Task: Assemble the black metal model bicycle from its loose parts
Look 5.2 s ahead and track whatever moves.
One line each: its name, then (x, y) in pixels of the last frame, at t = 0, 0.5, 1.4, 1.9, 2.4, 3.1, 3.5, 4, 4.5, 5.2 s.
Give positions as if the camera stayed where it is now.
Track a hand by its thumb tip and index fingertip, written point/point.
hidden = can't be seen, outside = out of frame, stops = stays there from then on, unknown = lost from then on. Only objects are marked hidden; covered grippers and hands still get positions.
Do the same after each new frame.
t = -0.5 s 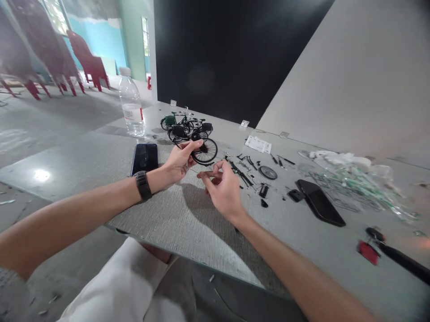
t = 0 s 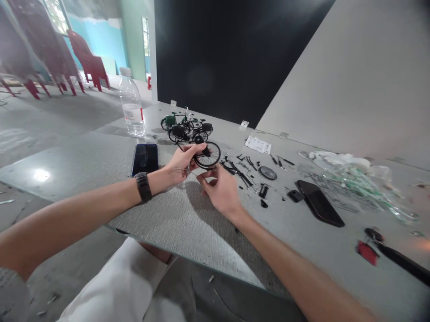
black model bicycle frame with rear wheel: (204, 153) (204, 160) (201, 163) (202, 163) (203, 165) (204, 165) stops
left hand: (208, 144)/(206, 150) (212, 154)/(203, 159) (210, 156)/(199, 162) (211, 157)/(203, 163) (212, 159)/(207, 164) (214, 159)/(204, 164) (218, 163)/(211, 168) stops
right hand: (199, 176)/(204, 174) (218, 166)/(218, 163) (226, 174)/(227, 175) (225, 162)/(221, 152) (222, 163)/(213, 155) (223, 160)/(222, 151) (225, 159)/(223, 160) (217, 167)/(212, 167) (216, 167)/(212, 167) (221, 166)/(221, 171)

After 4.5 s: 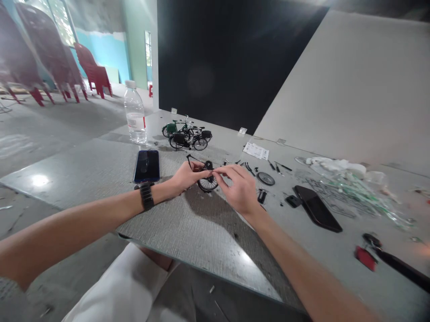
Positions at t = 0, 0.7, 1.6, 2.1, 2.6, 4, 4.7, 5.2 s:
left hand: (215, 172)/(210, 175) (217, 170)/(209, 175) (217, 173)/(215, 173) (219, 180)/(215, 178) (221, 184)/(216, 179) (219, 171)/(213, 173) stops
right hand: (215, 173)/(211, 174) (219, 172)/(220, 177) (217, 171)/(215, 166) (214, 173)/(213, 170) (211, 176)/(209, 172) (217, 168)/(216, 170) stops

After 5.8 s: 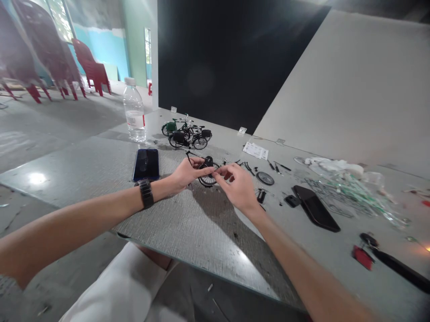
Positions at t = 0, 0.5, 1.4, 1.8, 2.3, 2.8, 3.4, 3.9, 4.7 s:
black model bicycle frame with rear wheel: (206, 171) (206, 171) (206, 170) (207, 170) (205, 168) (204, 165) (202, 160) (203, 161) (206, 167)
left hand: (218, 169)/(212, 169) (217, 170)/(210, 168) (218, 166)/(211, 170) (218, 168)/(215, 169) (217, 164)/(209, 169) (215, 161)/(203, 168) (210, 156)/(197, 162) (212, 156)/(196, 163) (216, 162)/(205, 170)
right hand: (214, 171)/(215, 176) (214, 173)/(216, 177) (211, 175)/(215, 173) (212, 177)/(211, 158) (209, 180)/(208, 165) (198, 183)/(198, 186) (208, 176)/(206, 180) (212, 173)/(211, 176) (212, 172)/(215, 172)

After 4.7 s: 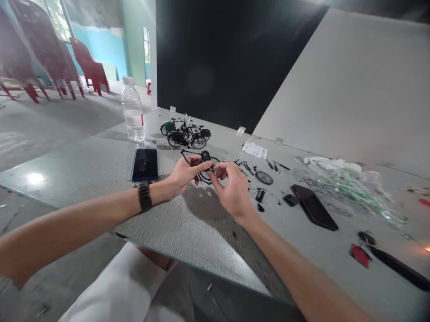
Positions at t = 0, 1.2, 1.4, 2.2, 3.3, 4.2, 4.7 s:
right hand: (211, 172)/(214, 172) (212, 173)/(216, 171) (212, 172)/(215, 171) (253, 174)/(251, 176) (284, 189)/(279, 187) (237, 172)/(230, 168) (231, 173)/(227, 170)

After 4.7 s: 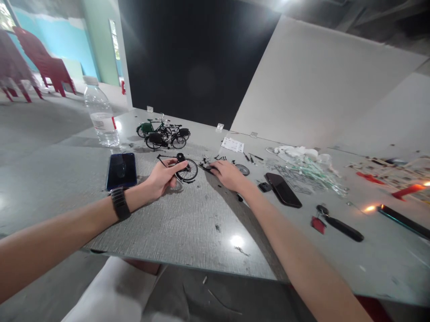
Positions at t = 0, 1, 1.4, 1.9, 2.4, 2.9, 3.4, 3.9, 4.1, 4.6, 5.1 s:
small thin screwdriver: hidden hidden hidden (205, 165) (204, 168) (202, 170) (200, 171) (200, 173) hidden hidden hidden
right hand: (211, 168)/(208, 166) (209, 152)/(212, 156) (204, 154)/(206, 156) (196, 163)/(195, 163) (195, 166)/(194, 165) (196, 169)/(193, 168) (194, 171)/(191, 168) (193, 172)/(189, 169) (194, 175)/(185, 170) stops

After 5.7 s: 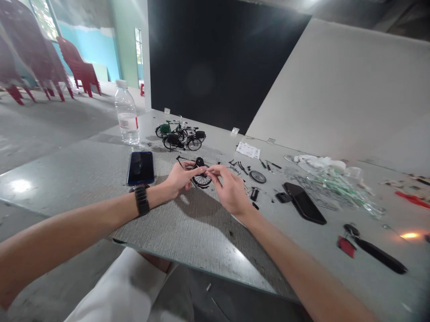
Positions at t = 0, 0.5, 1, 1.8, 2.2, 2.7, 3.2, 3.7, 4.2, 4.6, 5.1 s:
left hand: (208, 166)/(199, 166) (208, 167)/(202, 170) (208, 168)/(201, 169) (207, 167)/(201, 168) (208, 168)/(202, 170) (207, 167)/(200, 170) (207, 167)/(200, 168) (207, 167)/(202, 171) (208, 166)/(203, 171) (208, 167)/(205, 173) (210, 168)/(209, 173)
right hand: (209, 175)/(204, 172) (210, 178)/(204, 176) (208, 178)/(205, 181) (211, 176)/(207, 175) (212, 178)/(205, 178) (210, 176)/(205, 178) (211, 176)/(206, 175) (210, 176)/(204, 176) (209, 176)/(206, 179) (209, 175)/(208, 178) (211, 174)/(211, 177)

